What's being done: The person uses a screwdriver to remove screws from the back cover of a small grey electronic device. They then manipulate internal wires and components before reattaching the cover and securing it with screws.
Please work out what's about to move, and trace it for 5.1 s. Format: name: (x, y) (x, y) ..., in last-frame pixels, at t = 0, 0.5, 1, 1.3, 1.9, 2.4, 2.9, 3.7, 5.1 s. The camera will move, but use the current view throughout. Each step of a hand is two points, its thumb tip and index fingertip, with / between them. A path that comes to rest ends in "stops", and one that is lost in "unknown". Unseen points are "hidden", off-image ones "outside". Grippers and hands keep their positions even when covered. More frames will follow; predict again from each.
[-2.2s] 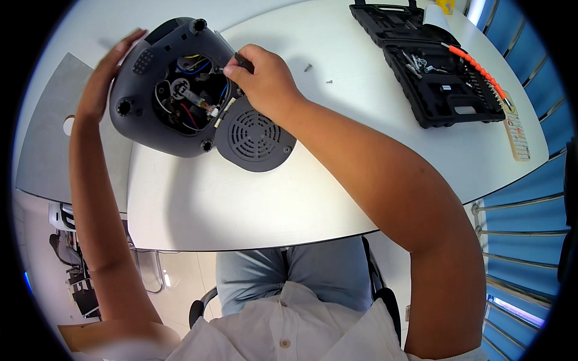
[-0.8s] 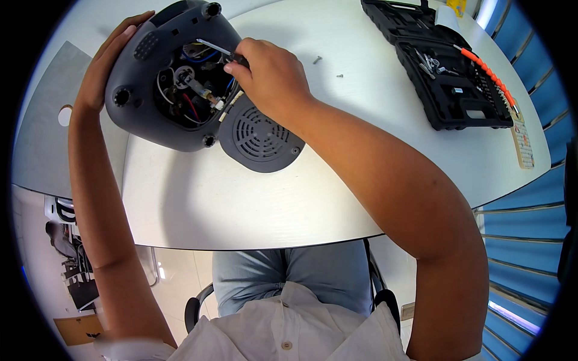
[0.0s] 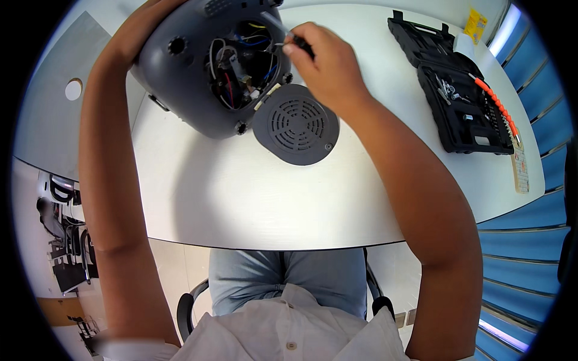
black-handled screwdriver: (298, 41) (265, 74) (257, 78) (246, 83) (300, 38) (284, 43) (287, 46) (281, 50) (273, 51)
small silver screw: (278, 44) hidden hidden hidden hidden (270, 51) (272, 52) (270, 55) hidden
left hand: outside outside outside outside (254, 107)/(256, 78) (274, 93)/(241, 63) (276, 87)/(254, 57) (278, 87)/(258, 58) (278, 97)/(264, 63)
right hand: (284, 50)/(288, 42) (284, 78)/(275, 69) (279, 88)/(274, 78) (269, 94)/(267, 82) (289, 49)/(292, 51) (275, 58)/(280, 53) (277, 57)/(283, 53) (276, 60)/(285, 56) (272, 63)/(285, 55)

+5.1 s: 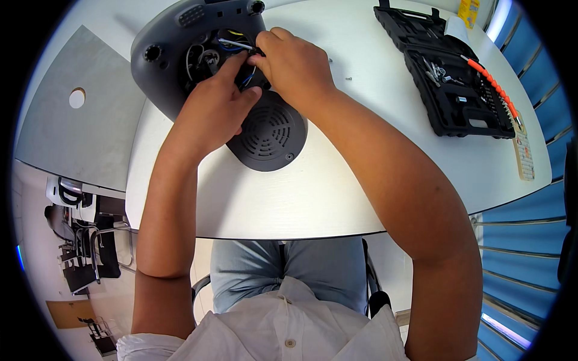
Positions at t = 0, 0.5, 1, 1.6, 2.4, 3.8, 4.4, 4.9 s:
black-handled screwdriver: (253, 49) (262, 50) (267, 50) (307, 56) (298, 79) (296, 80) (298, 74) (296, 74)
right hand: (253, 60)/(265, 51) (251, 63)/(272, 58) (252, 62)/(274, 64) (313, 68)/(312, 60) (310, 94)/(315, 85) (299, 93)/(312, 81) (300, 81)/(314, 89) (299, 86)/(312, 82)

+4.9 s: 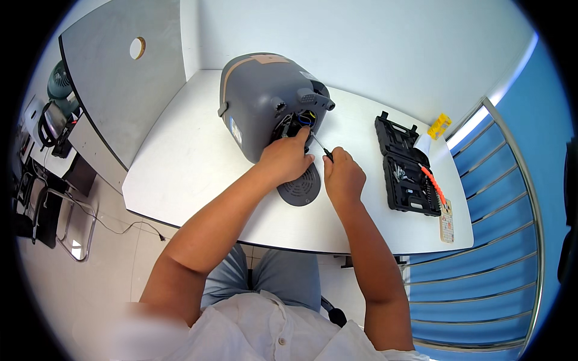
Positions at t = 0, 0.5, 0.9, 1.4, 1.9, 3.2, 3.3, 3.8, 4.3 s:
grey rice cooker body: (271, 105) (271, 105) (271, 105) (271, 105) (271, 105) (252, 121) (243, 126) (245, 129) (246, 131)
black-handled screwdriver: (326, 152) (329, 153) (334, 157) (312, 169) (318, 166) (323, 149) (325, 137) (318, 150) (318, 149)
left hand: (310, 159)/(303, 129) (313, 161)/(306, 131) (323, 155)/(309, 140) (210, 287)/(205, 278) (219, 305)/(220, 282) (289, 71)/(278, 75) (280, 72)/(267, 79) (281, 74)/(266, 82) (287, 75)/(269, 81)
right hand: (324, 160)/(334, 161) (327, 158)/(335, 166) (329, 157)/(335, 162) (312, 175)/(319, 179) (315, 171)/(321, 173) (326, 152)/(329, 155) (329, 144)/(328, 145) (320, 154)/(326, 157) (316, 156)/(326, 156)

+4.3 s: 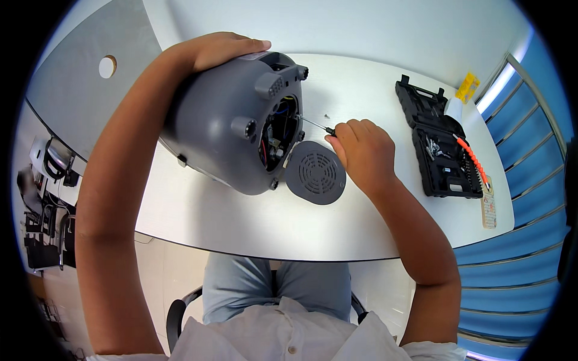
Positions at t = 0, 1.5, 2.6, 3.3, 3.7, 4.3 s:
right hand: (328, 140)/(340, 139) (334, 134)/(344, 145) (331, 132)/(346, 143) (336, 142)/(340, 143) (326, 138)/(346, 144) (326, 134)/(338, 158)

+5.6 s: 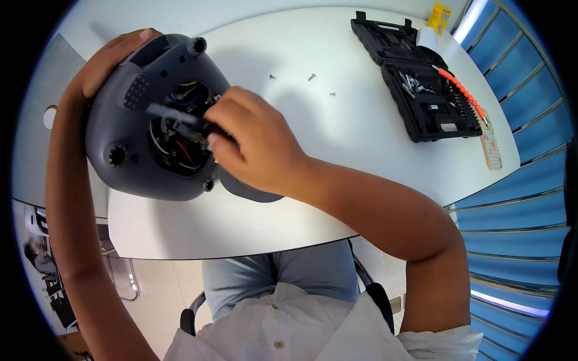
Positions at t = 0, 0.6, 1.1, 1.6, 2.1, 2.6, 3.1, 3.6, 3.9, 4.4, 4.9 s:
grey rice cooker body: (155, 117) (159, 115) (163, 111) (164, 116) (165, 116) (167, 116) (165, 118) (161, 122) (164, 118) (161, 121) (159, 123)
black-handled screwdriver: (201, 124) (188, 196) (193, 191) (267, 92) (279, 98) (277, 98) (274, 99) (265, 109) stops
small silver screw: (218, 97) (218, 97) (218, 97) (218, 97) (221, 94) (219, 96) (212, 97) (204, 102) (216, 96) (214, 99) (212, 101)
left hand: (151, 31)/(162, 53) (153, 30)/(165, 54) (158, 29)/(166, 49) (168, 24)/(174, 42) (177, 17)/(180, 34) (177, 18)/(177, 37) (175, 20)/(175, 37) (164, 25)/(169, 38) (174, 21)/(179, 42) (167, 26)/(175, 45) (166, 26)/(175, 44)
right hand: (216, 136)/(212, 123) (209, 193)/(205, 185) (210, 193)/(210, 178) (269, 99)/(278, 110) (282, 103)/(294, 111) (282, 105)/(296, 109) (277, 105)/(290, 104) (275, 111)/(276, 129) (272, 111)/(285, 126) (272, 113)/(288, 113) (273, 116)/(287, 124)

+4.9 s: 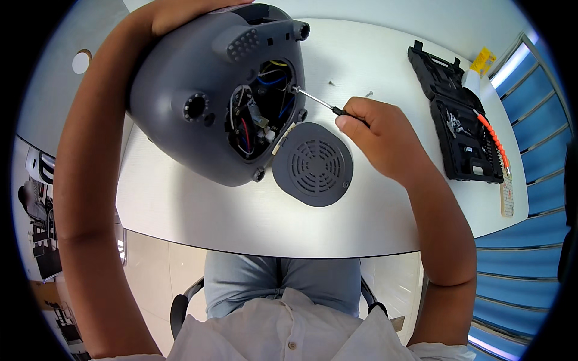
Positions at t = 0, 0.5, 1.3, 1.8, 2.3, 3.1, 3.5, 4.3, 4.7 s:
black-handled screwdriver: (338, 111) (344, 107) (349, 111) (346, 108) (347, 103) (341, 104) (346, 107) (338, 106) (343, 119)
small silver screw: (296, 89) (298, 89) (292, 79) (298, 80) (299, 73) (301, 79) (297, 78) stops
left hand: outside/(255, 18) outside/(250, 15) (267, 0)/(255, 22) (270, 0)/(253, 26) (268, 0)/(254, 21) outside/(259, 22) (269, 1)/(265, 16) (272, 3)/(255, 26) (276, 4)/(267, 20)
right hand: (341, 123)/(350, 134) (348, 122)/(360, 108) (347, 117)/(354, 124) (344, 114)/(354, 121) (354, 112)/(362, 112) (337, 106)/(355, 125) (341, 111)/(359, 120) (337, 106)/(353, 132) (341, 125)/(350, 135)

